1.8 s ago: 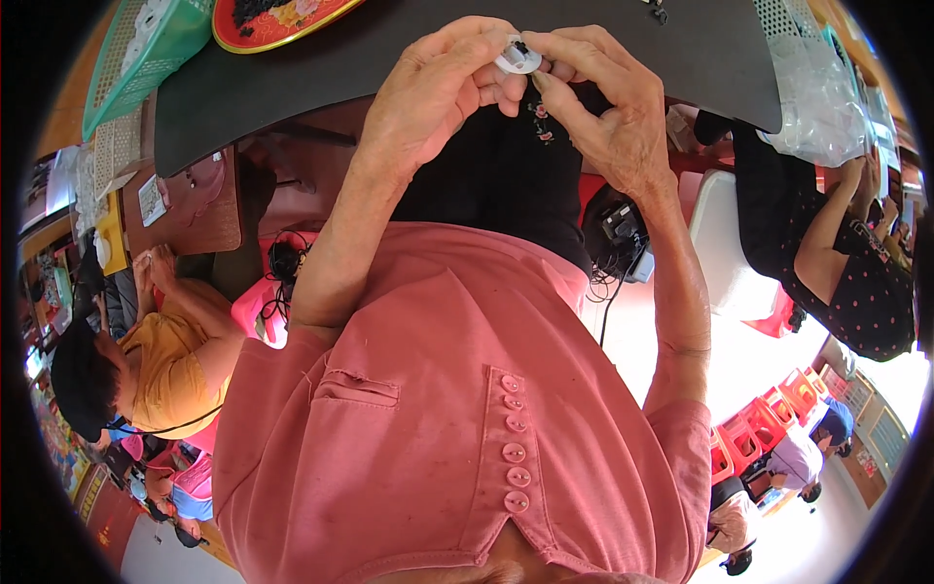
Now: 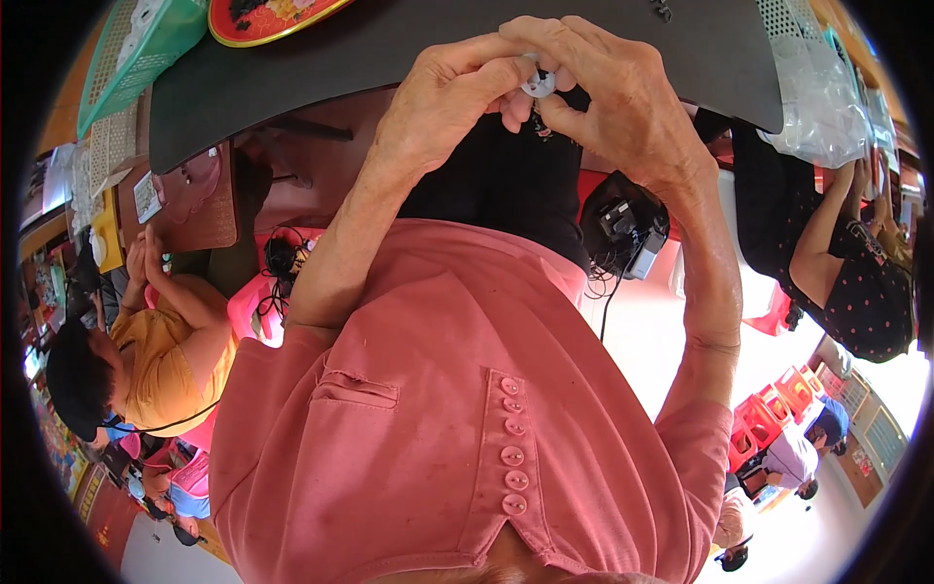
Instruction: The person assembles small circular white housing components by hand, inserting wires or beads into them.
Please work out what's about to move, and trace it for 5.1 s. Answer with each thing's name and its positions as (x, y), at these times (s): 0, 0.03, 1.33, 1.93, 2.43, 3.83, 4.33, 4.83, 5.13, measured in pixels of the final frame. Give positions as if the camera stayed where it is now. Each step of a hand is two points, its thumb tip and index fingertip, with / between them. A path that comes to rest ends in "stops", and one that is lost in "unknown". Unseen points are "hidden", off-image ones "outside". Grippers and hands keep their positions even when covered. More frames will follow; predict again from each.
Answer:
white round housing with black insert: (537, 79) (537, 79) (516, 48) (523, 50) (531, 51) (534, 48) (460, 9) hidden hidden
left hand: (524, 63)/(546, 69) (525, 63)/(547, 69) (496, 36)/(528, 34) (504, 37)/(534, 34) (513, 36)/(542, 34) (522, 35)/(547, 33) outside unknown
right hand: (558, 90)/(520, 37) (558, 89)/(521, 36) (557, 90)/(545, 56) (549, 81)/(542, 44) (551, 82)/(542, 49) (556, 93)/(546, 44) (572, 78)/(557, 37) (565, 84)/(556, 51) (564, 82)/(551, 51)

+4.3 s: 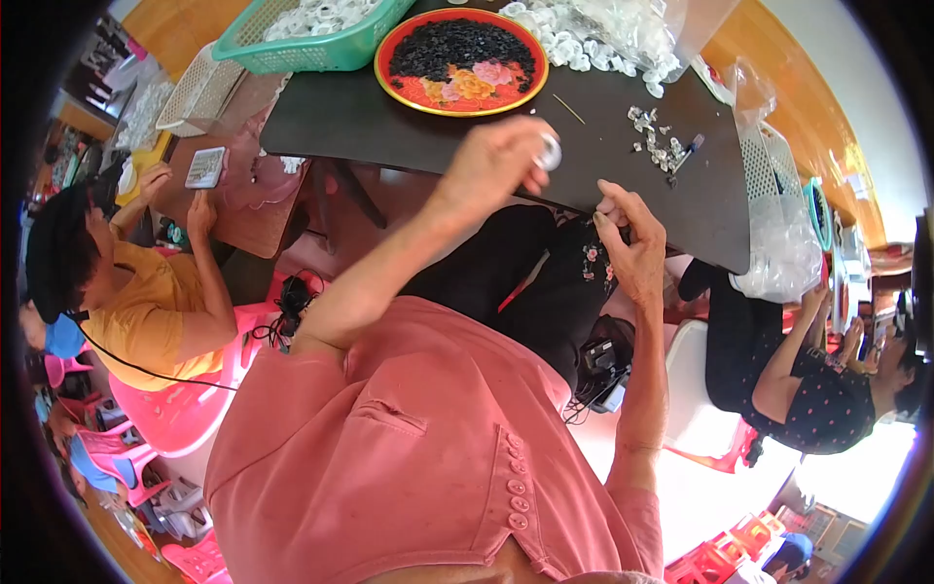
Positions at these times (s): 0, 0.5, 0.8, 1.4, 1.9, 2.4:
white round housing: hidden hidden hidden hidden (583, 93) (587, 146)
left hand: (535, 138)/(548, 139) outside (521, 120)/(534, 104) (571, 187)/(579, 169) (562, 177)/(572, 163) (570, 133)/(586, 133)
right hand: (600, 219)/(598, 188) (596, 222)/(596, 198) (595, 221)/(593, 197) (595, 71)/(600, 52) (582, 97)/(588, 83) (598, 142)/(595, 133)

